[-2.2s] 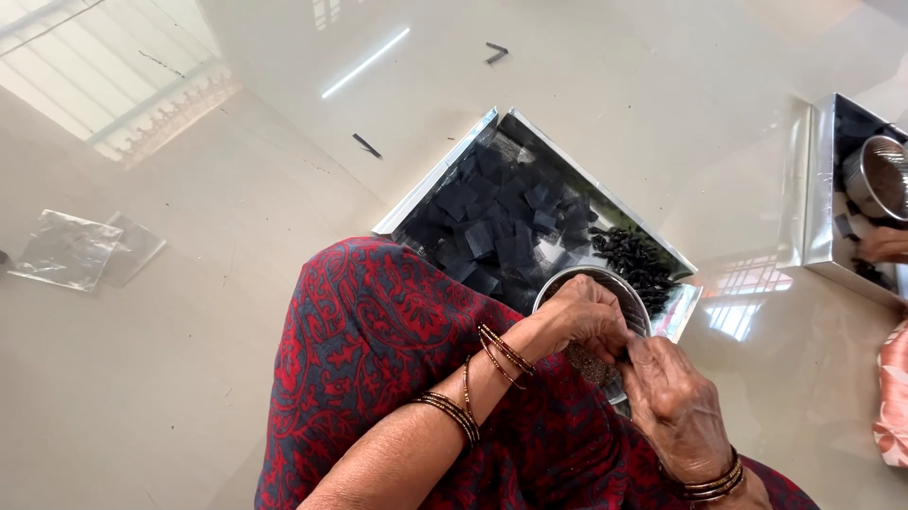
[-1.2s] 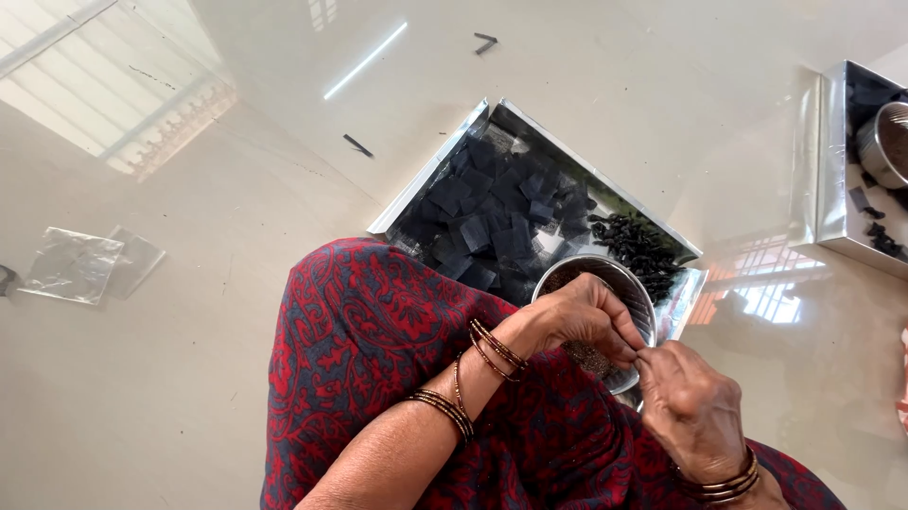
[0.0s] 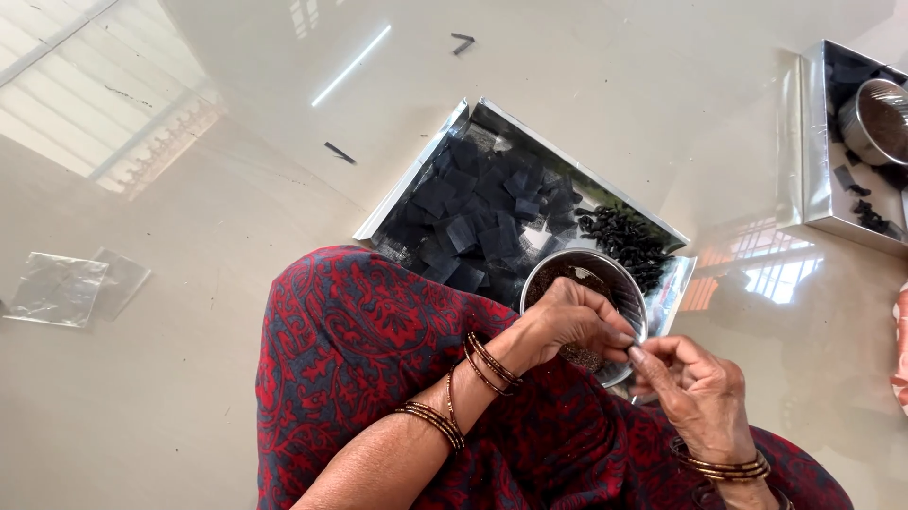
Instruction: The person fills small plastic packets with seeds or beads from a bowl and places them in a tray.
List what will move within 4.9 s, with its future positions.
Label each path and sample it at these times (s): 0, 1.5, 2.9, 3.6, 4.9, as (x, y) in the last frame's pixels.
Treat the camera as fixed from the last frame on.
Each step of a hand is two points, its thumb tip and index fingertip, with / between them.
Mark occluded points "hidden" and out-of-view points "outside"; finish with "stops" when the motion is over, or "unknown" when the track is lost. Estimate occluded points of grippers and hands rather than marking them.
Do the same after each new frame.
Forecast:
small twisted black packet: (630, 354) (646, 377) (645, 360) (638, 377) (642, 398)
left hand: (625, 336)/(625, 332) (632, 381)/(644, 370) (640, 351)/(647, 347) (626, 377)/(638, 369) (630, 394)/(632, 387)
right hand: (635, 358)/(635, 353) (658, 375)/(650, 383) (657, 365)/(645, 371) (658, 402)/(648, 369) (662, 420)/(649, 383)

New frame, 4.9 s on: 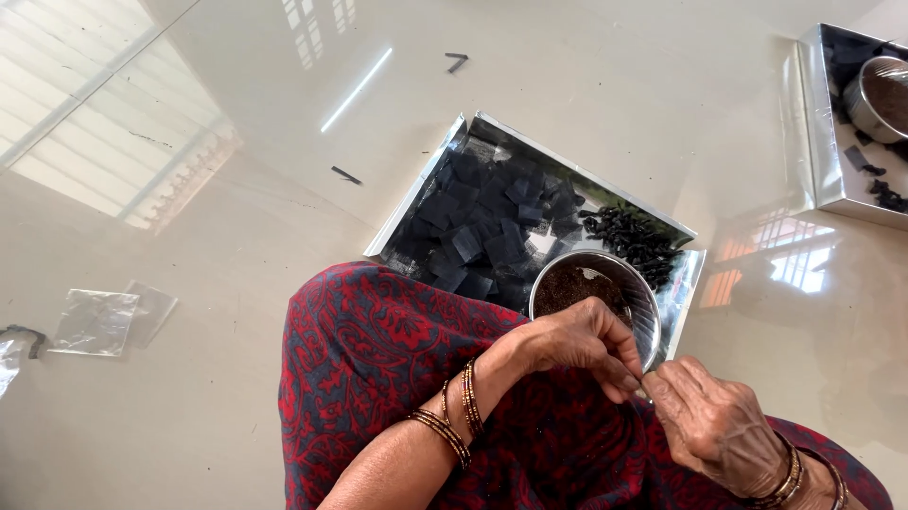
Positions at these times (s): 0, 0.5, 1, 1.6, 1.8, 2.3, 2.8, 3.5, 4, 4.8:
small twisted black packet: (643, 390) (646, 394) (672, 380) (656, 379) (655, 384) (648, 393) (646, 394) (642, 387) (660, 382) (644, 386)
left hand: (630, 386)/(633, 379) (634, 391)/(635, 386) (643, 398)/(659, 381) (646, 392)/(654, 379) (645, 387)/(648, 381) (649, 382)/(644, 385) (632, 394)/(633, 389) (633, 381)/(627, 379) (643, 390)/(647, 387) (634, 383)/(635, 379)
right hand: (666, 411)/(649, 374) (671, 410)/(652, 384) (695, 377)/(679, 394) (664, 391)/(670, 389) (665, 392)/(671, 394) (660, 400)/(655, 397) (654, 402)/(653, 392) (664, 428)/(651, 381) (659, 384)/(651, 399) (650, 384)/(649, 393)

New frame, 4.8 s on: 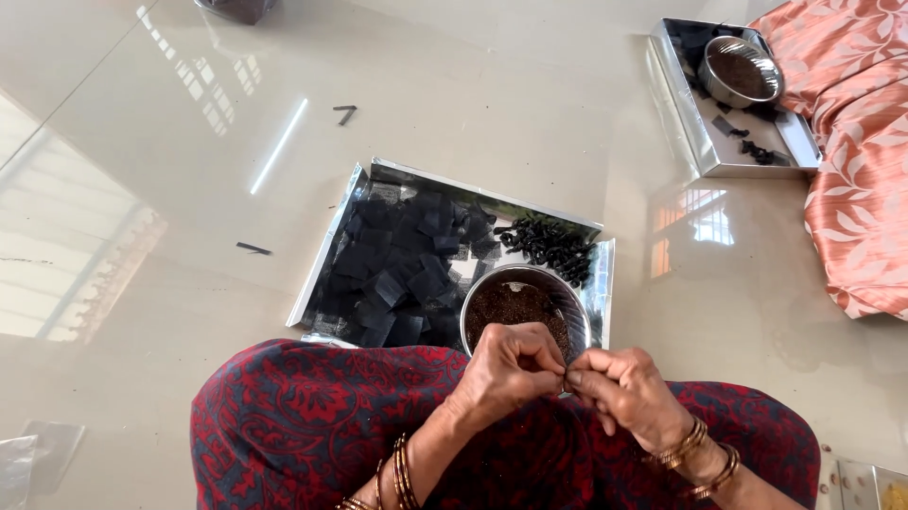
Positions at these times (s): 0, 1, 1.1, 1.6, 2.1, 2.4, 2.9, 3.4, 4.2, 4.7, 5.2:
small twisted black packet: (566, 381) (574, 285) hidden hidden hidden hidden hidden hidden hidden hidden hidden
black mesh square wrapper: hidden hidden hidden hidden hidden hidden (434, 293) (520, 356) (520, 352) (520, 358) (521, 347)
left hand: (554, 381)/(554, 377) (492, 308)/(486, 294) (484, 301)/(477, 289) (381, 268)/(367, 252) (412, 277)/(399, 272) (394, 287)/(387, 282) (437, 291)/(438, 290) (515, 349)/(518, 361) (507, 346)/(511, 354) (507, 347)/(505, 349) (484, 317)/(496, 337)
right hand: (573, 377)/(574, 386) (596, 293)/(596, 294) (590, 293)/(592, 293) (587, 275)/(599, 278) (572, 339)/(572, 332) (583, 338)/(585, 331) (560, 337)/(558, 332) (535, 348)/(520, 328) (555, 325)/(534, 343) (529, 347)/(525, 354) (540, 340)/(534, 355)

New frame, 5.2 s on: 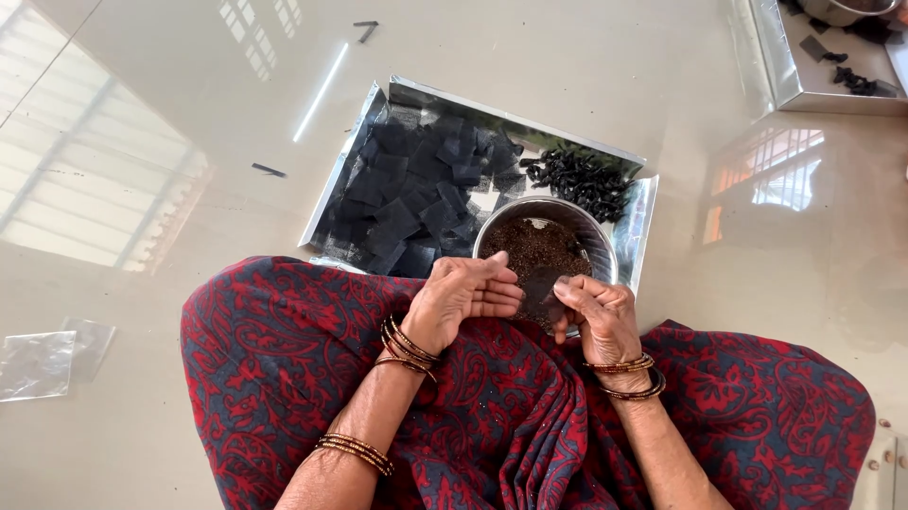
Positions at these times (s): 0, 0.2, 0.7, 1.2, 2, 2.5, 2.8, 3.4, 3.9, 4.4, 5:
black mesh square wrapper: (541, 295) (537, 302) (528, 284) (531, 281) (524, 289) (535, 286) (536, 286) (529, 288) stops
left hand: (501, 259)/(513, 282) (522, 289)/(520, 294) (513, 278)/(513, 287) (511, 274)/(511, 280) (522, 282)/(524, 283) (521, 275)/(519, 278) (516, 275)/(515, 278) stops
right hand: (562, 288)/(555, 304) (551, 291)/(546, 306) (560, 264)/(561, 268) (536, 311)/(535, 294) (529, 281)/(536, 282) (571, 260)/(568, 262) (551, 269)/(566, 278) (540, 309)/(547, 301) (531, 274)/(535, 271) (539, 285)/(538, 290) (544, 283)/(540, 284)

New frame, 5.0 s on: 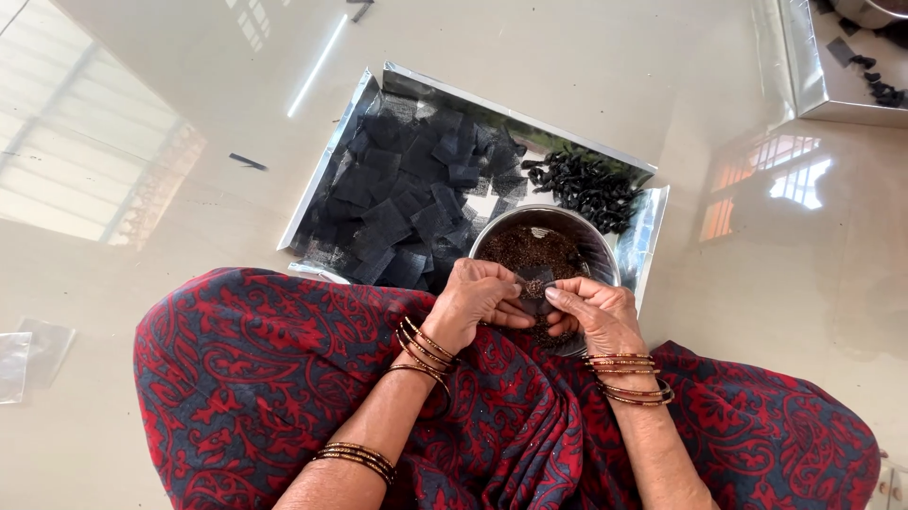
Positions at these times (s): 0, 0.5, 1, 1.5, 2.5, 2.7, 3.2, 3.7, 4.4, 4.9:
right hand: (552, 291)/(548, 290) (548, 297)/(546, 290) (556, 288)/(548, 285) (550, 301)/(546, 300) (562, 297)/(555, 288) (563, 297)/(555, 289) (559, 299)/(549, 290) (549, 309)/(542, 288) stops

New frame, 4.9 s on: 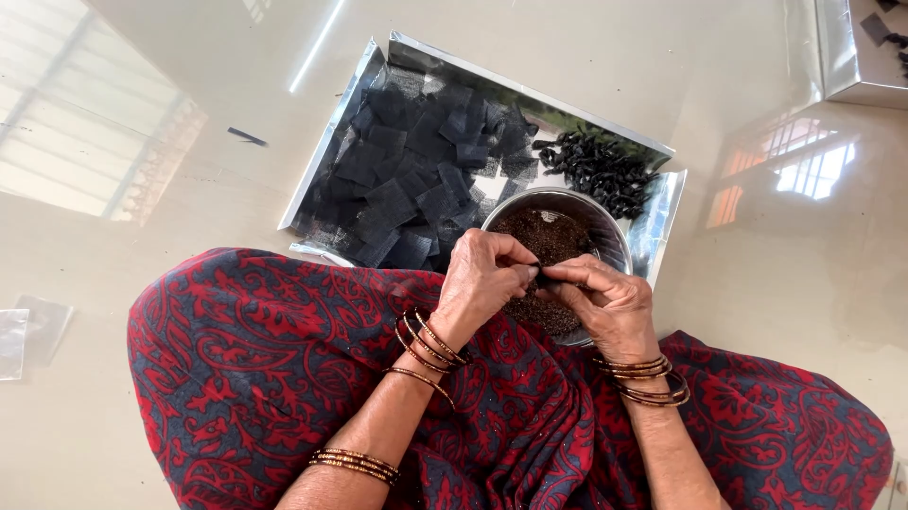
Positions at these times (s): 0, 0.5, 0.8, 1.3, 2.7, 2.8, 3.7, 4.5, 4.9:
black mesh square wrapper: (542, 275) (542, 276) (542, 274) (536, 273) (534, 278) (537, 279) (554, 308) (579, 299) (598, 314)
left hand: (533, 268)/(534, 263) (535, 271)/(537, 261) (534, 271)/(533, 254) (525, 260)/(523, 244) (541, 287)/(543, 264) (537, 293)/(545, 263) (544, 316)/(559, 283) (568, 304)/(572, 295) (573, 323)/(581, 313)
right hand: (554, 290)/(546, 272) (550, 286)/(545, 275) (546, 290)/(543, 260) (540, 276)/(545, 270) (554, 326)/(517, 283) (568, 331)/(522, 289) (577, 337)/(551, 304) (614, 317)/(587, 289) (621, 307)/(620, 320)

